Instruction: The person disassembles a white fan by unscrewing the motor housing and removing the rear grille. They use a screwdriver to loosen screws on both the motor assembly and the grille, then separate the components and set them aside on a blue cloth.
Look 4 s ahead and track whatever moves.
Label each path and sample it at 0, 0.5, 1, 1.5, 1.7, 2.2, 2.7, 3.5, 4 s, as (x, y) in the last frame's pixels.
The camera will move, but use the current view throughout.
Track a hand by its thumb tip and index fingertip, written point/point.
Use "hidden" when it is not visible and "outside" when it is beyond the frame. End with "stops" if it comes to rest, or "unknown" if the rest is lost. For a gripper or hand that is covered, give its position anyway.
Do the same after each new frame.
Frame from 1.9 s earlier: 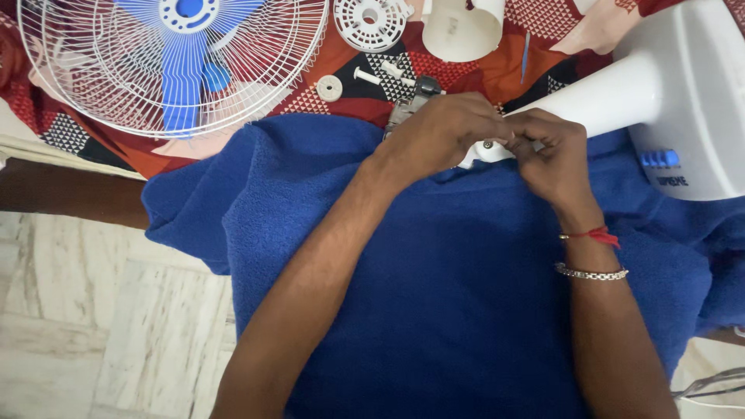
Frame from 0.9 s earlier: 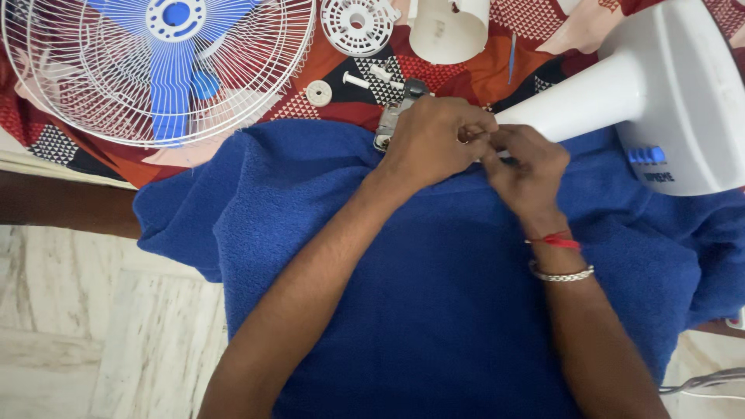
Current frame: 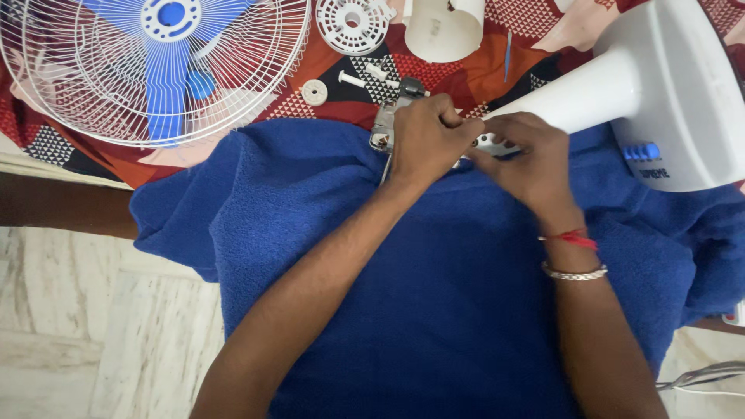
left hand: (476, 121)/(450, 132) (495, 147)/(491, 135) (482, 127)/(474, 121) (482, 143)/(474, 135) (478, 130)/(477, 112) (481, 140)/(477, 130) (490, 138)/(472, 138) (481, 142)/(476, 138) (478, 128)/(479, 108)
right hand: (473, 153)/(484, 127) (485, 141)/(491, 132) (476, 140)/(485, 131) (486, 151)/(486, 134) (476, 147)/(485, 133) (480, 142)/(484, 135) (500, 142)/(496, 123) (480, 142)/(485, 127) (473, 139)/(481, 128)

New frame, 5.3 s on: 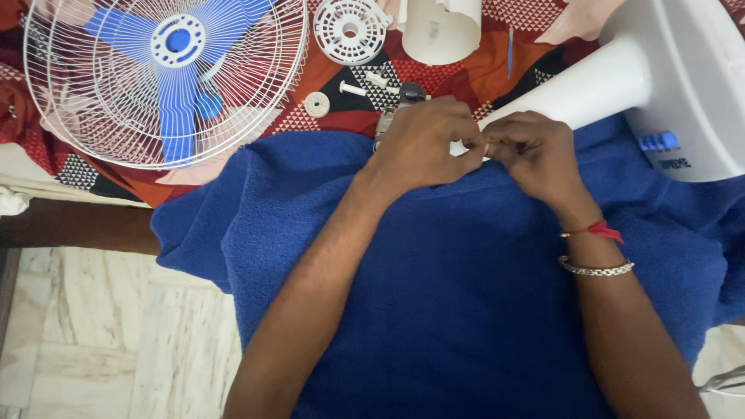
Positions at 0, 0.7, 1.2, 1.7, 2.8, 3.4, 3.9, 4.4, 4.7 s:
left hand: (482, 150)/(473, 145) (473, 124)/(466, 138) (492, 140)/(505, 127) (477, 127)/(478, 112) (485, 143)/(485, 129) (488, 137)/(485, 129) (481, 125)/(478, 99) (483, 140)/(492, 118) (483, 136)/(485, 103)
right hand: (484, 150)/(481, 135) (473, 148)/(494, 93) (483, 136)/(531, 81) (526, 116)/(546, 84) (484, 142)/(483, 127) (479, 145)/(484, 135) (475, 146)/(487, 134) (476, 151)/(486, 136) (480, 143)/(485, 136)

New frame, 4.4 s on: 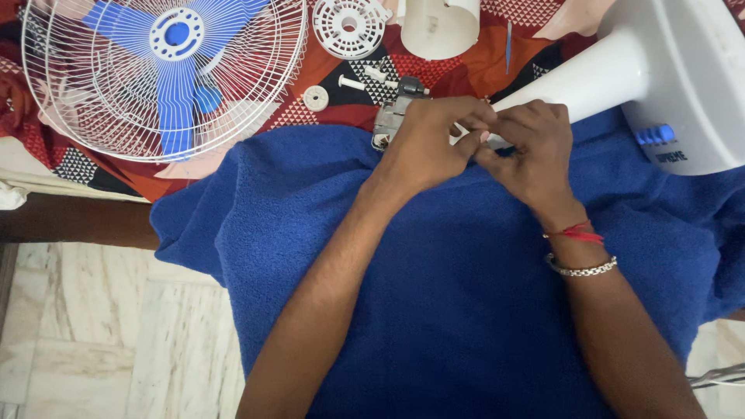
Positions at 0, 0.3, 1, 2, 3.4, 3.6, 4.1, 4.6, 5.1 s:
left hand: (486, 134)/(495, 111) (486, 129)/(488, 96) (483, 123)/(482, 94) (477, 124)/(472, 101) (487, 119)/(480, 103) (487, 130)/(490, 113) (483, 122)/(477, 107) (484, 144)/(484, 133) (451, 141)/(451, 133)
right hand: (478, 145)/(488, 129) (482, 136)/(487, 129) (479, 146)/(487, 129) (478, 137)/(489, 137) (477, 141)/(489, 135) (484, 135)/(491, 139) (479, 137)/(490, 136) (492, 142)/(495, 127) (498, 149)/(489, 140)

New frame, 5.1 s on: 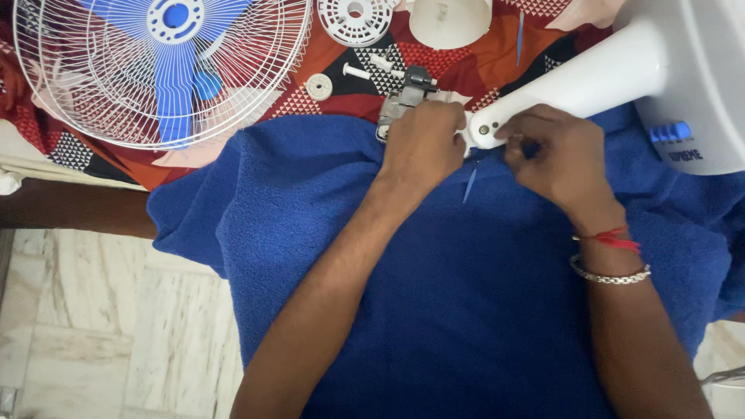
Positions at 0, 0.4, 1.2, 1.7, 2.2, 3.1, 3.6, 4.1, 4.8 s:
thin blue screwdriver tool: (469, 185) (467, 187) (501, 127) (481, 117) (475, 123) (477, 123) hidden hidden hidden
left hand: (459, 132)/(459, 124) (461, 140)/(469, 114) (491, 156)/(501, 115) (484, 111)/(485, 100) (472, 117)/(487, 97) (465, 118)/(494, 91) (490, 107)/(488, 89) (478, 103)/(468, 83) (463, 128)/(462, 121)
right hand: (508, 141)/(499, 132) (474, 186)/(479, 177) (506, 124)/(499, 142) (537, 92)/(531, 120) (540, 92)/(532, 118) (533, 93)/(526, 119) (524, 100)/(522, 116) (480, 127)/(488, 116) (504, 132)/(497, 120)

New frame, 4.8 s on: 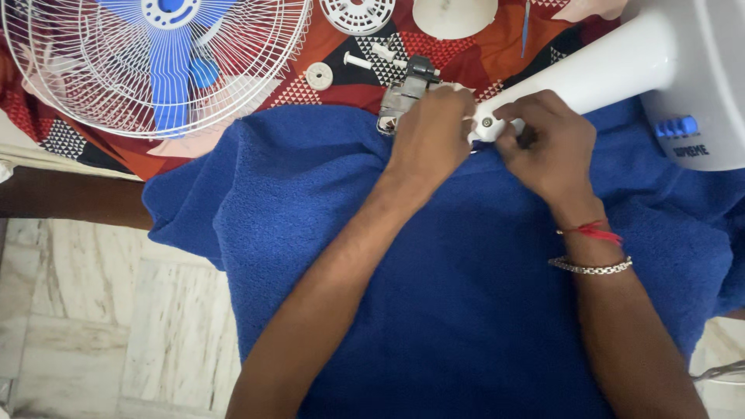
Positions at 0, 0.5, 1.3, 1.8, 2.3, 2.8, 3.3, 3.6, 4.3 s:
left hand: (466, 122)/(464, 115) (447, 147)/(448, 149) (473, 136)/(465, 129) (477, 128)/(467, 126) (475, 116)/(499, 87) (494, 109)/(501, 77) (488, 113)/(483, 103) (496, 108)/(503, 72) (504, 115)/(502, 102)
right hand: (507, 127)/(500, 115) (522, 124)/(510, 114) (525, 118)/(513, 113) (523, 120)/(511, 111) (523, 118)/(513, 107) (516, 113)/(518, 93) (493, 112)/(504, 98) (501, 108)/(501, 99) (494, 110)/(492, 103)

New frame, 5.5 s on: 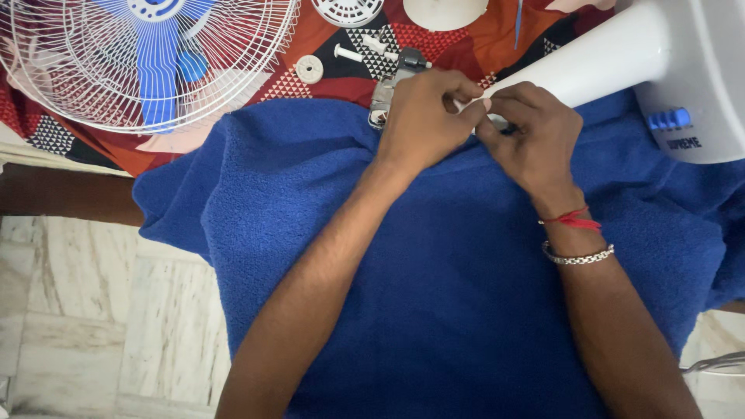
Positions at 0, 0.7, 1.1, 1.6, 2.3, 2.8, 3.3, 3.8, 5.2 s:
left hand: (484, 103)/(475, 94) (483, 109)/(483, 88) (484, 101)/(493, 71) (489, 95)/(494, 72) (496, 99)/(491, 67) (501, 106)/(507, 76) (488, 100)/(488, 71) (495, 90)/(484, 66) (494, 100)/(490, 80)
right hand: (479, 118)/(489, 107) (475, 122)/(486, 103) (490, 114)/(489, 106) (481, 117)/(492, 105) (480, 114)/(492, 105) (499, 109)/(495, 105) (479, 111)/(489, 105) (473, 113)/(491, 107) (485, 107)/(497, 107)

